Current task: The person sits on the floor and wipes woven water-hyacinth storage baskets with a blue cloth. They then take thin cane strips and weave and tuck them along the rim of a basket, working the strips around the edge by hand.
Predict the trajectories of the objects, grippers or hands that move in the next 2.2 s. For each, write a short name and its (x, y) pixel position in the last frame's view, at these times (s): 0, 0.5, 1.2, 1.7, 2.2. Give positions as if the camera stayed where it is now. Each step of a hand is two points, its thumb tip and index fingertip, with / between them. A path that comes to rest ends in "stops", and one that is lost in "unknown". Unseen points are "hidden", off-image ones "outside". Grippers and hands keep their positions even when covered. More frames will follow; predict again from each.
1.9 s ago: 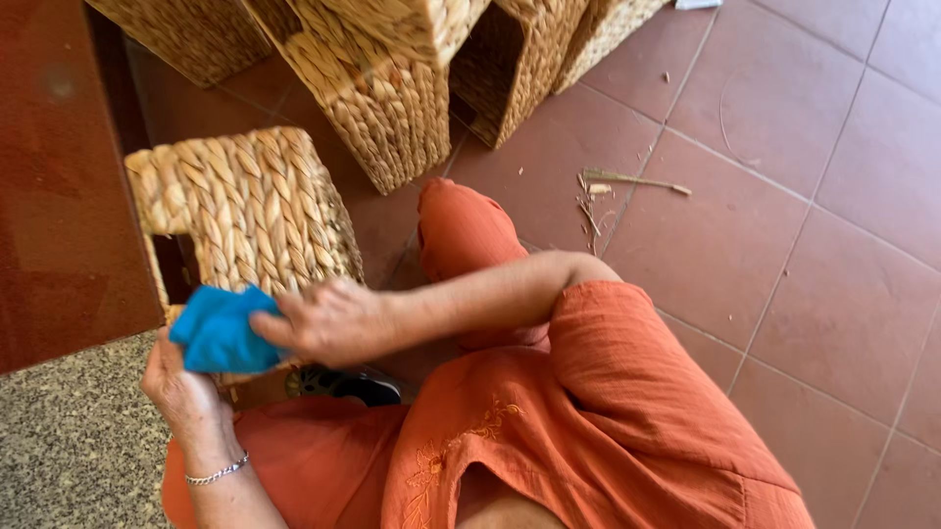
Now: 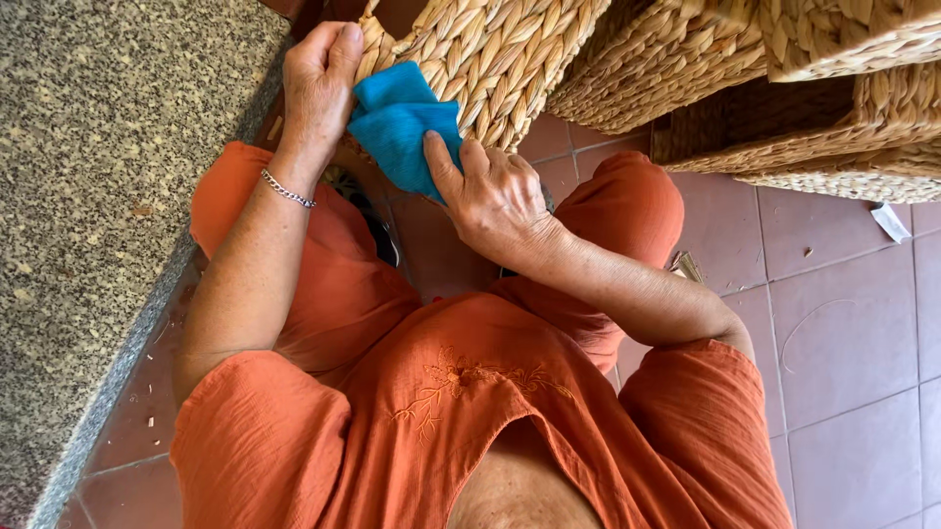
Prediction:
woven water-hyacinth basket with handle cutout: (478, 59) (460, 92) outside (444, 15) (416, 100)
blue cloth: (404, 128) (479, 14) (413, 32) outside outside
left hand: (360, 12)/(370, 28) (374, 1)/(386, 24) outside outside outside
right hand: (442, 152)/(431, 103) (460, 63)/(480, 1) (474, 94)/(462, 30) outside (546, 14)/outside

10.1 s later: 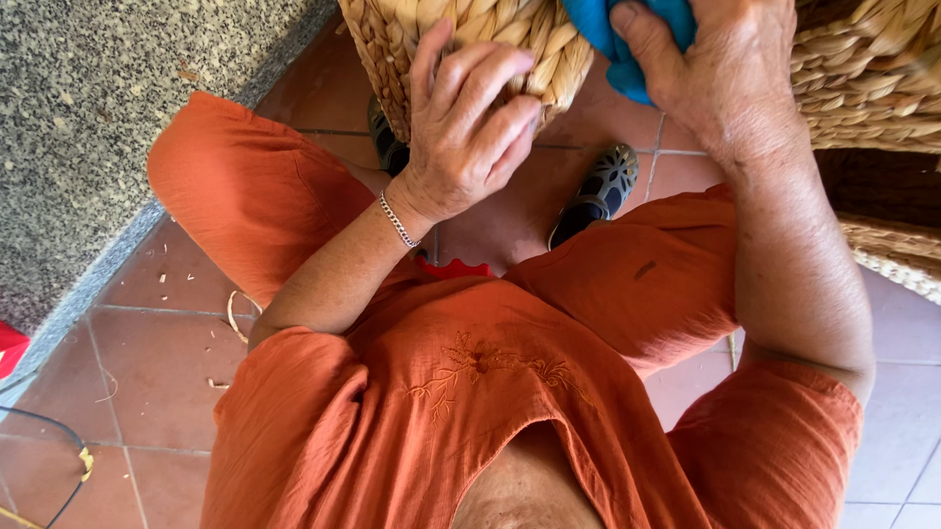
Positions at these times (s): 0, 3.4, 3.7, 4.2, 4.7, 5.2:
woven water-hyacinth basket with handle cutout: (470, 51) (597, 20) (601, 56) (583, 114) (569, 98) (572, 102)
blue cloth: (625, 41) (507, 89) (614, 52) outside outside outside
left hand: (534, 109)/(532, 107) (419, 50)/(420, 91) (445, 95)/(448, 126) outside/(528, 13) outside outside
right hand: (644, 32)/outside (566, 145)/(582, 77) unknown

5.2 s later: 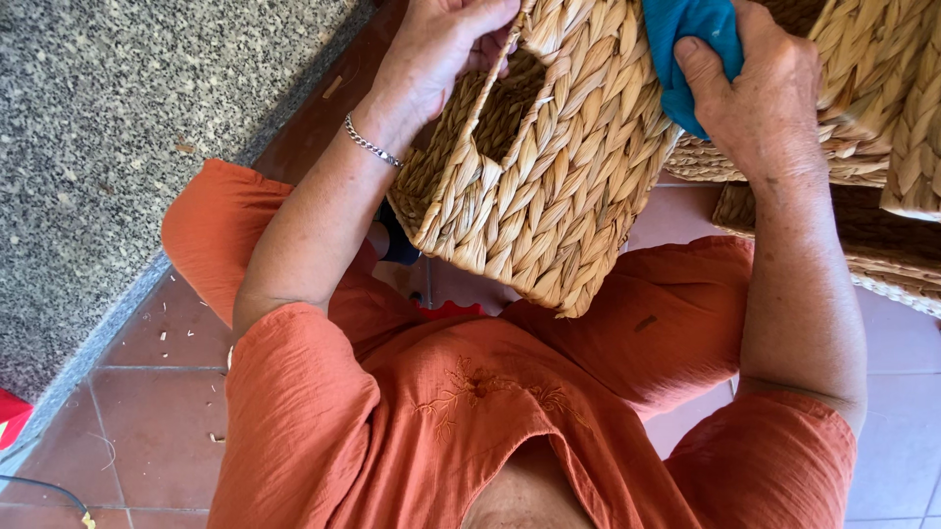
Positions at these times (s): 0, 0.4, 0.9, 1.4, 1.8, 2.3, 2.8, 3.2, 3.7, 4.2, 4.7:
blue cloth: (690, 51) (682, 51) (688, 58) (681, 51) (678, 44) (679, 50) (667, 66) (674, 60) (680, 50) (691, 48) (686, 65)
left hand: (519, 7)/(510, 23) outside/(502, 13) (528, 38)/(529, 27) (507, 2)/outside outside (505, 1)/(506, 12) (520, 19)/(509, 41) (514, 13)/(521, 24) outside (466, 33)/(498, 27) (486, 155)/(492, 164)
right hand: (690, 55)/(720, 10) (683, 54)/outside (686, 55)/(723, 1) (683, 52)/outside (683, 41)/outside (683, 49)/(715, 1) (666, 65)/(703, 16) (673, 60)/(707, 17) (680, 51)/(716, 9) (688, 44)/(720, 14) (697, 52)/(708, 36)

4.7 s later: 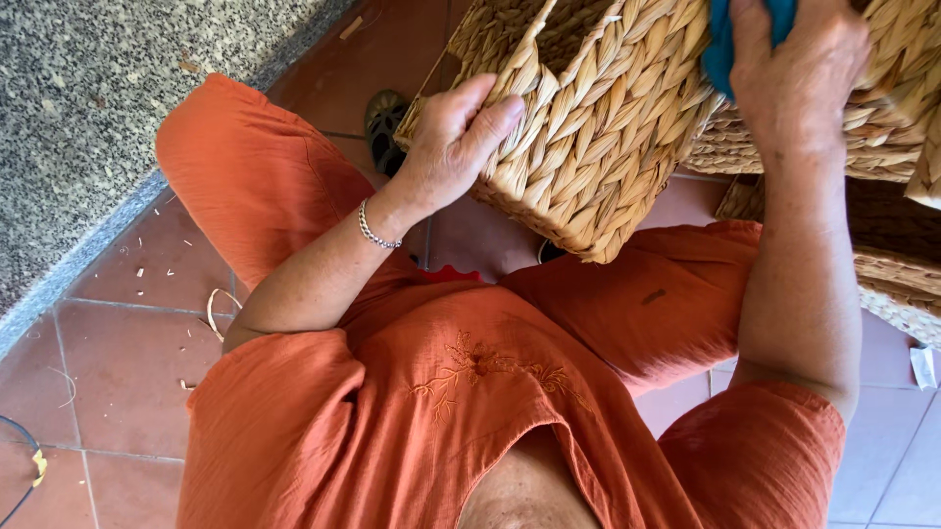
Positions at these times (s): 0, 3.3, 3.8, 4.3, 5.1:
woven water-hyacinth basket with handle cutout: (581, 118) (437, 135) (437, 135) (437, 135) (529, 173)
blue cloth: (740, 37) (780, 116) (663, 270) (617, 276) hidden
thin cane strip: hidden hidden (361, 166) (459, 83) (599, 293)
right hand: (755, 21)/(770, 5) (804, 180)/(863, 122) (656, 273)/(688, 263) (637, 244)/(660, 239) (694, 307)/(683, 288)

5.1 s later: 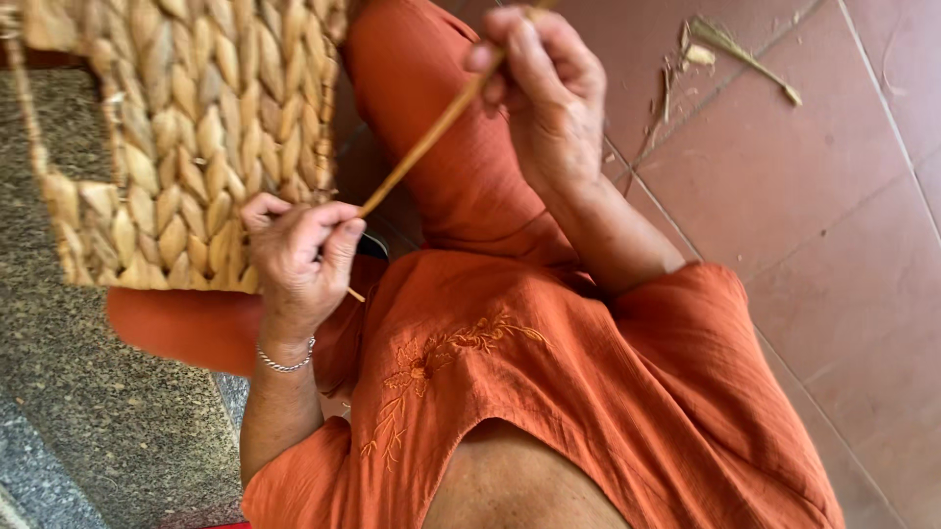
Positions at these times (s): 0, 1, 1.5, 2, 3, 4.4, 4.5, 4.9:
woven water-hyacinth basket with handle cutout: (184, 140) (193, 116) (126, 118) (226, 100) (192, 139) (203, 158) (205, 157) (216, 155)
thin cane strip: (438, 129) (550, 22) (714, 23) (638, 12) outside outside outside outside
left hand: (363, 215)/(353, 214) (390, 188)/(388, 201) (131, 104)/(54, 65) (248, 123)/(211, 90) outside outside outside (231, 10)/outside

